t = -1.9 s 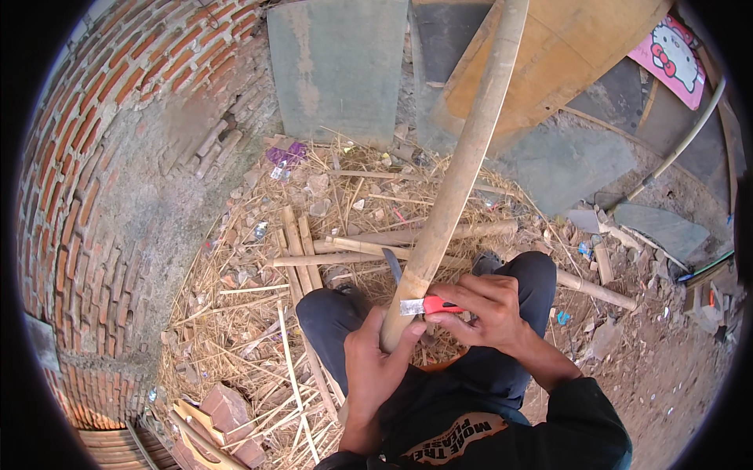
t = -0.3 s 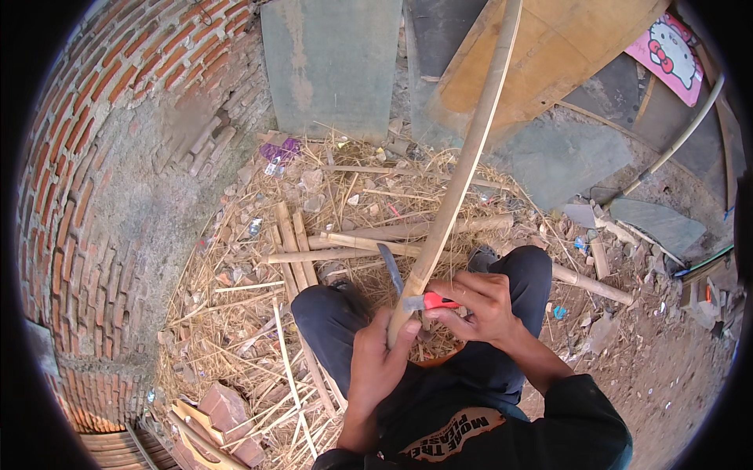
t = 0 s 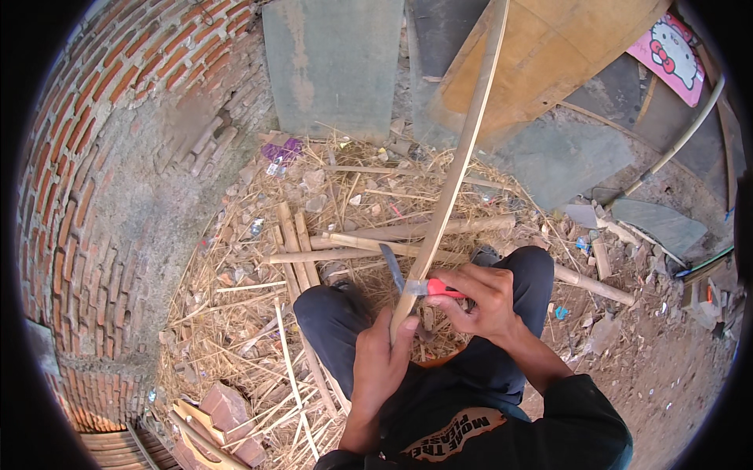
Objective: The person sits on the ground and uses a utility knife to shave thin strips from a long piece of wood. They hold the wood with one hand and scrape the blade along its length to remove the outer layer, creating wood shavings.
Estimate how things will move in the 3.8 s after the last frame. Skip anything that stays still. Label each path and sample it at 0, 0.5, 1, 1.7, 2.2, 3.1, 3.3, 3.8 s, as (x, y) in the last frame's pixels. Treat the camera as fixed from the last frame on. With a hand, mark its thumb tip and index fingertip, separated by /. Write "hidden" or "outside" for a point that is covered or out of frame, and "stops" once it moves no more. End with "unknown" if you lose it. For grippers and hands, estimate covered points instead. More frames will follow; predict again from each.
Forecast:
long split bamboo strip: (451, 188) (470, 203) (458, 194) (458, 193) (458, 199) (448, 215) (454, 219) (445, 236)
red utility knife: (438, 288) (475, 240) (438, 301) (447, 284) (464, 247) (490, 147) (504, 117) (554, 104)
left hand: (411, 318)/(406, 321) (410, 334)/(401, 346) (405, 322)/(414, 332) (408, 323)/(408, 332) (410, 334)/(405, 340) (393, 365)/(388, 378) (394, 374)/(389, 385) (369, 395)/(371, 404)
right hand: (436, 288)/(443, 267) (466, 250)/(471, 229) (427, 314)/(434, 288) (440, 293)/(445, 268) (455, 256)/(460, 235) (481, 150)/(487, 140) (496, 119)/(502, 113) (545, 96)/(547, 104)

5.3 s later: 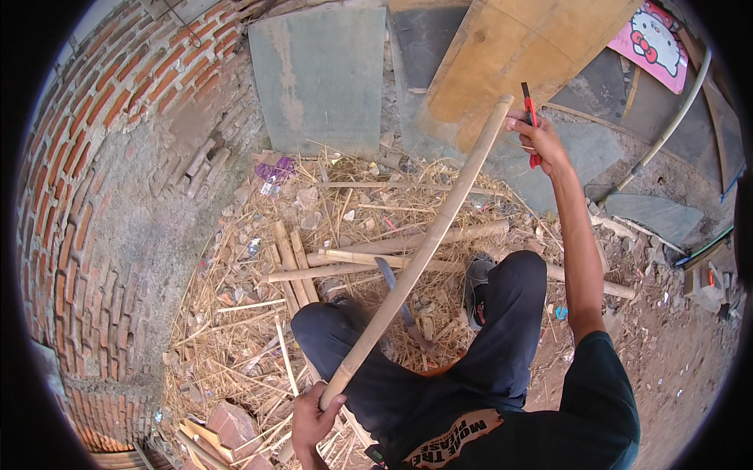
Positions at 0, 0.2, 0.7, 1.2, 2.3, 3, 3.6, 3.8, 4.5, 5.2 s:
long split bamboo strip: (433, 239) (433, 238) (387, 227) (456, 209) (449, 195) (439, 194) (473, 216) (466, 198) (454, 202) (466, 203)
red utility knife: (531, 117) (534, 116) (551, 128) (489, 210) (436, 305) (431, 303) (497, 221) (450, 301) (433, 318) (440, 319)
left hand: (344, 395)/(332, 399) (340, 395)/(328, 398) (326, 385)/(323, 398) (399, 332)/(415, 353) (432, 319)/(421, 312) (417, 310)/(415, 309) (430, 338)/(418, 336) (430, 327)/(416, 329) (432, 323)/(410, 320) (433, 325)/(409, 325)
right hand: (510, 122)/(506, 116) (514, 123)/(509, 115) (539, 131)/(538, 123) (458, 207)/(455, 172) (432, 319)/(430, 288) (430, 313)/(428, 287) (481, 238)/(487, 217) (444, 312)/(448, 289) (432, 329)/(433, 307) (441, 328)/(441, 305)

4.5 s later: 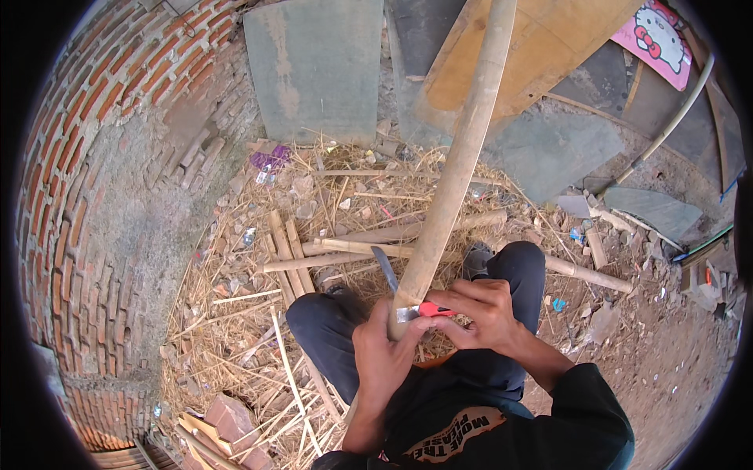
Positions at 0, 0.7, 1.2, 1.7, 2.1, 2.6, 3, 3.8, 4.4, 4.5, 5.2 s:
long split bamboo strip: (453, 190) (465, 192) (509, 224) (465, 196) (471, 193) (467, 193) (469, 204) (466, 222) (442, 245) (417, 227) (445, 184)
red utility knife: (431, 310) (439, 311) (525, 220) (459, 305) (440, 317) (449, 298) (475, 257) (517, 157) (571, 117) (572, 133) (429, 302)
left hand: (430, 315)/(407, 312) (431, 317)/(407, 317) (432, 357)/(411, 357) (438, 333)/(404, 323) (441, 325)/(417, 315) (429, 318)/(407, 324) (425, 329)/(407, 335) (413, 361)/(395, 367) (383, 390)/(371, 400) (370, 375)/(364, 390) (421, 316)/(412, 309)
right hand: (430, 322)/(431, 299) (440, 321)/(439, 297) (511, 209)/(514, 204) (448, 314)/(453, 292) (434, 328)/(436, 303) (443, 306)/(447, 284) (466, 268)/(471, 249) (513, 156)/(517, 148) (565, 109)/(570, 118) (568, 127)/(574, 135) (427, 315)/(427, 289)

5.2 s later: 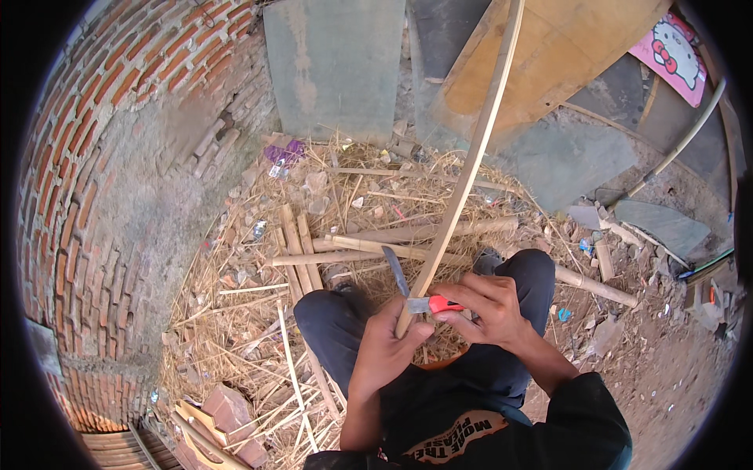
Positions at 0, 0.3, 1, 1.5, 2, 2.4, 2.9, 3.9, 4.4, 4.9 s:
long split bamboo strip: (462, 188) (462, 184) (469, 186) (470, 199) (460, 210) (455, 216) (472, 243) (475, 191) stops
red utility knife: (440, 304) (435, 306) (449, 294) (495, 221) (504, 170) (508, 137) (569, 127) (444, 303) (442, 298) (446, 304)
left hand: (432, 317)/(423, 310) (434, 311)/(424, 309) (431, 310)/(419, 312) (422, 331)/(411, 337) (415, 345)/(402, 349) (409, 357)/(396, 363) (394, 387)/(389, 394) (435, 308)/(431, 314) (435, 306)/(427, 309) (436, 316)/(426, 314)
right hand: (438, 317)/(439, 291) (436, 317)/(436, 293) (453, 294)/(455, 274) (485, 229)/(490, 210) (493, 175)/(497, 161) (499, 136)/(502, 128) (563, 119)/(562, 131) (439, 314)/(445, 290) stops

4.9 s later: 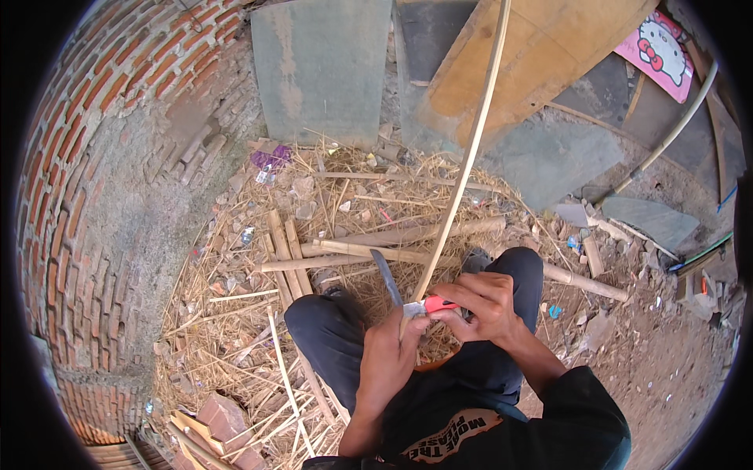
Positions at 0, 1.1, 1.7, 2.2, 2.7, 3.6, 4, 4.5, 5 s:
long split bamboo strip: (459, 192) (461, 194) (471, 206) (468, 206) (492, 237) (431, 212) (470, 203) (469, 197) (478, 192)
red utility knife: (437, 304) (436, 309) (492, 225) (503, 173) (556, 98) (539, 178) (493, 222) (494, 226) (465, 294)
left hand: (427, 316)/(417, 315) (429, 323)/(413, 321) (423, 341)/(413, 340) (416, 357)/(406, 354) (410, 391)/(402, 395) (379, 337)/(406, 366) (403, 322)/(430, 346) (419, 311)/(432, 321) (437, 311)/(438, 311)
right hand: (433, 312)/(437, 289) (433, 316)/(438, 294) (479, 232)/(487, 217) (492, 181)/(497, 169) (548, 91)/(547, 97) (534, 172)/(520, 176) (463, 225)/(460, 233) (496, 230)/(479, 225) (460, 306)/(462, 282)

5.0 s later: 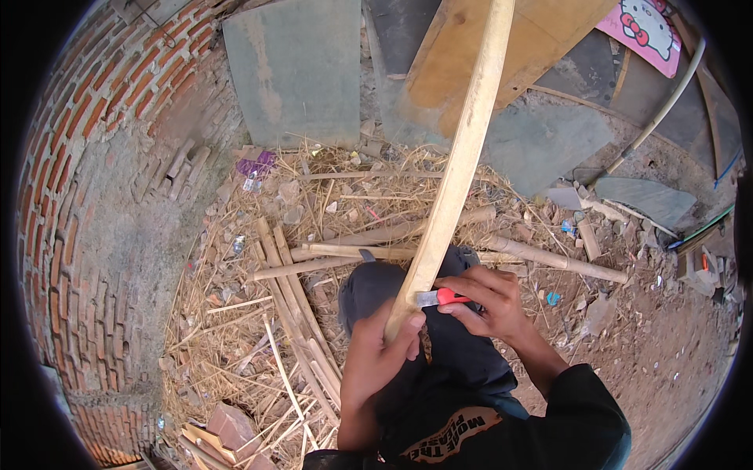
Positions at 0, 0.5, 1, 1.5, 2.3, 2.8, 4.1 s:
long split bamboo strip: (454, 188) (436, 188) (437, 188) (443, 187) (458, 200) (450, 211) (404, 211)
red utility knife: (447, 296) (431, 298) (430, 296) (435, 296) (484, 226) (489, 189) (540, 192)
left hand: (418, 315)/(420, 314) (415, 306)/(414, 309) (412, 308)/(413, 315) (415, 316)/(413, 317) (415, 342)/(410, 358) (408, 358)/(405, 360) (370, 356)/(370, 375)
right hand: (443, 308)/(443, 284) (429, 309)/(428, 285) (427, 306)/(427, 285) (430, 305)/(430, 283) (470, 238)/(473, 217) (475, 196)/(479, 182) (531, 194)/(542, 193)

